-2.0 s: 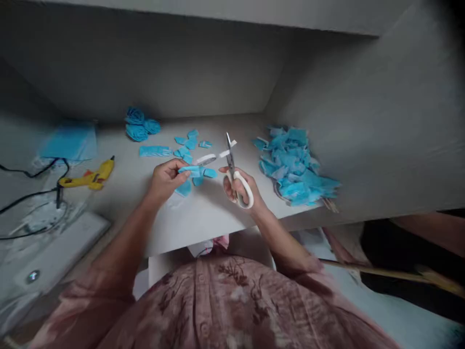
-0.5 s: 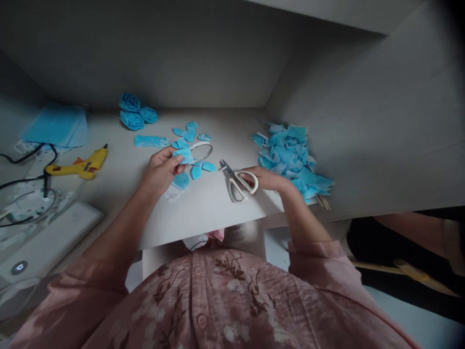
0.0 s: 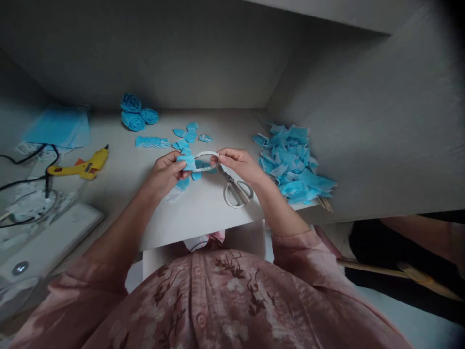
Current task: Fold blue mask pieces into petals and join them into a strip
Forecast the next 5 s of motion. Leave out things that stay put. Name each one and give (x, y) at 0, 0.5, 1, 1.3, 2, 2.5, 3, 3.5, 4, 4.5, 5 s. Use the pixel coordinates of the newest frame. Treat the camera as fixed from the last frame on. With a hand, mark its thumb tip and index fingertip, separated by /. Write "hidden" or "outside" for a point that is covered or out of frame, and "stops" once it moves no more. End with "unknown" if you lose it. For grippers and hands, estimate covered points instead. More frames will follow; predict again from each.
folded blue mask petal: (187, 162) (187, 155) (188, 157) (190, 159) (195, 165) (194, 165) (195, 167) (198, 161) stops
thin white tape roll: (206, 161) (237, 152) stops
left hand: (191, 165)/(182, 164) (190, 159)/(183, 159) (191, 159)/(185, 161) (194, 161)/(187, 163) (199, 168)/(192, 169) (197, 168)/(193, 169) (198, 169)/(193, 170) (200, 165)/(197, 165) (195, 164)/(190, 167) (198, 167)/(192, 170) (199, 167)/(192, 172)
right hand: (215, 156)/(210, 161) (228, 168)/(227, 168) (229, 170)/(225, 171) (232, 165)/(228, 165) (205, 164)/(201, 166) (204, 166)/(199, 170) (202, 162)/(197, 146) (198, 163)/(196, 147) (230, 152)/(225, 145) (243, 184)/(242, 178) (234, 202)/(239, 194)

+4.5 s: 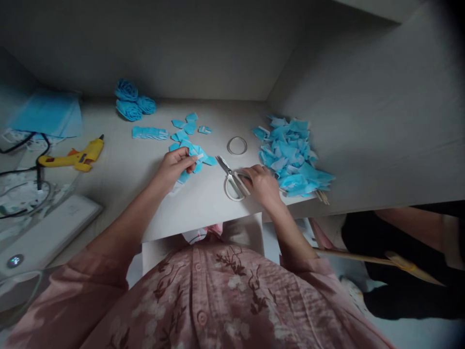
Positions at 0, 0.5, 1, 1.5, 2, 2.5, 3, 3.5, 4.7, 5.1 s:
folded blue mask petal: (196, 152) (197, 154) (229, 196) (242, 202) (232, 203) (231, 203) (231, 202) (217, 169) (213, 163) (215, 164)
left hand: (199, 159)/(193, 162) (200, 159)/(193, 164) (224, 198)/(220, 200) (233, 201)/(236, 205) (225, 202)/(226, 207) (225, 201)/(227, 206) (223, 201)/(227, 206) (219, 174)/(214, 176) (215, 169)/(208, 176) (214, 161)/(213, 169)
right hand: (243, 177)/(242, 171) (234, 195)/(239, 187) (258, 174)/(253, 176) (257, 179)/(254, 184) (259, 172)/(259, 165) (224, 167)/(224, 166) (227, 164)/(223, 166) (239, 149)/(233, 152) (226, 152)/(214, 161) (229, 150)/(216, 157)

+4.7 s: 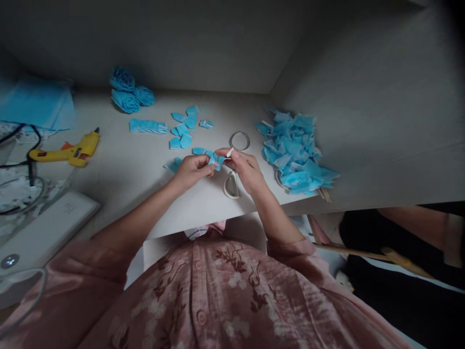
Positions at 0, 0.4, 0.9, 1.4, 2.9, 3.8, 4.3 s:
folded blue mask petal: (217, 160) (219, 161) (215, 160) (216, 163) (213, 151) stops
left hand: (219, 166)/(210, 173) (217, 158)/(216, 166) (219, 165)/(213, 170) (221, 167)/(215, 172) (216, 157)/(212, 162) (214, 156)/(207, 160) (211, 156)/(204, 159)
right hand: (231, 149)/(217, 157) (234, 146)/(220, 154) (228, 160)/(223, 159) (227, 162)/(220, 161) (214, 154)/(211, 138) (210, 141)/(206, 133) (216, 137)/(210, 132)

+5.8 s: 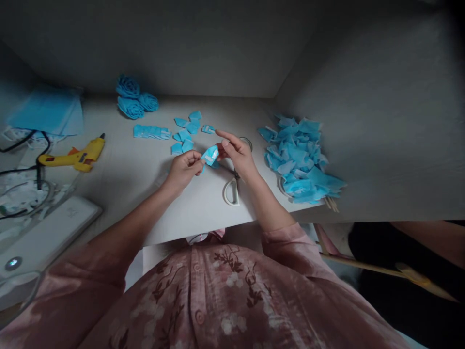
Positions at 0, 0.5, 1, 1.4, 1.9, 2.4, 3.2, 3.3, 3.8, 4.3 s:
folded blue mask petal: (210, 155) (212, 153) (208, 155) (209, 158) (212, 160) (210, 152) (194, 140) (182, 135) (130, 149) (215, 153)
left hand: (205, 161)/(201, 162) (205, 157)/(202, 158) (207, 162)/(201, 165) (207, 164)/(201, 167) (211, 166)/(204, 169) (207, 159)/(202, 162) (187, 145)/(187, 146) (172, 143)/(171, 143) (126, 149)/(120, 153) (196, 131)/(202, 128)
right hand: (222, 140)/(212, 133) (211, 153)/(207, 135) (212, 151)/(207, 138) (213, 148)/(208, 138) (214, 148)/(209, 136) (206, 159)/(203, 135) (231, 136)/(226, 124) (229, 137)/(224, 126) (230, 137)/(226, 128) (246, 128)/(242, 121)

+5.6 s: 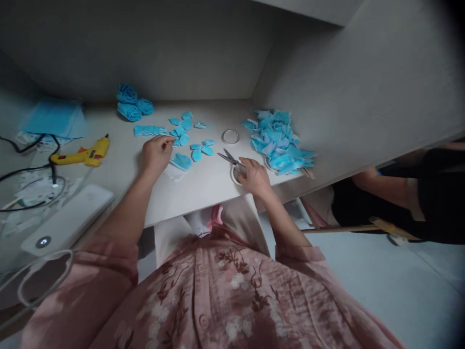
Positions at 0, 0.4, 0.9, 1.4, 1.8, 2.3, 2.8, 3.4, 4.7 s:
white tape roll: hidden hidden hidden hidden hidden hidden (278, 139) (283, 123) (235, 136)
left hand: (169, 143)/(177, 141) (172, 143)/(179, 138) (166, 141)/(171, 134) (164, 141)/(169, 135) (159, 139)/(161, 132) (162, 141)/(165, 135) (162, 142)/(165, 137) (162, 141)/(165, 136) (181, 150)/(185, 153)
right hand: (241, 173)/(239, 157) (246, 174)/(246, 160) (234, 143)/(234, 139) (224, 133)/(223, 134) (190, 160)/(184, 157) (265, 162)/(263, 164) (285, 135)/(285, 140) (299, 110)/(291, 118) (251, 139)/(246, 135)

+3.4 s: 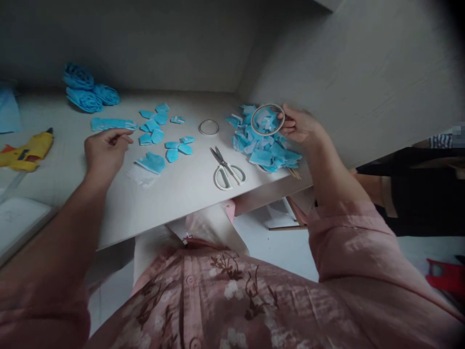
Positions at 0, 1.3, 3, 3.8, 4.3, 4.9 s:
white tape roll: (267, 119) (217, 133) (217, 133) (213, 132) (217, 120) (208, 139)
left hand: (126, 138)/(132, 131) (147, 150)/(155, 152) (128, 150)/(133, 146) (130, 151)/(136, 149) (133, 151)/(142, 155) (133, 152)/(141, 155)
right hand: (284, 106)/(276, 114) (234, 137)/(229, 133) unknown

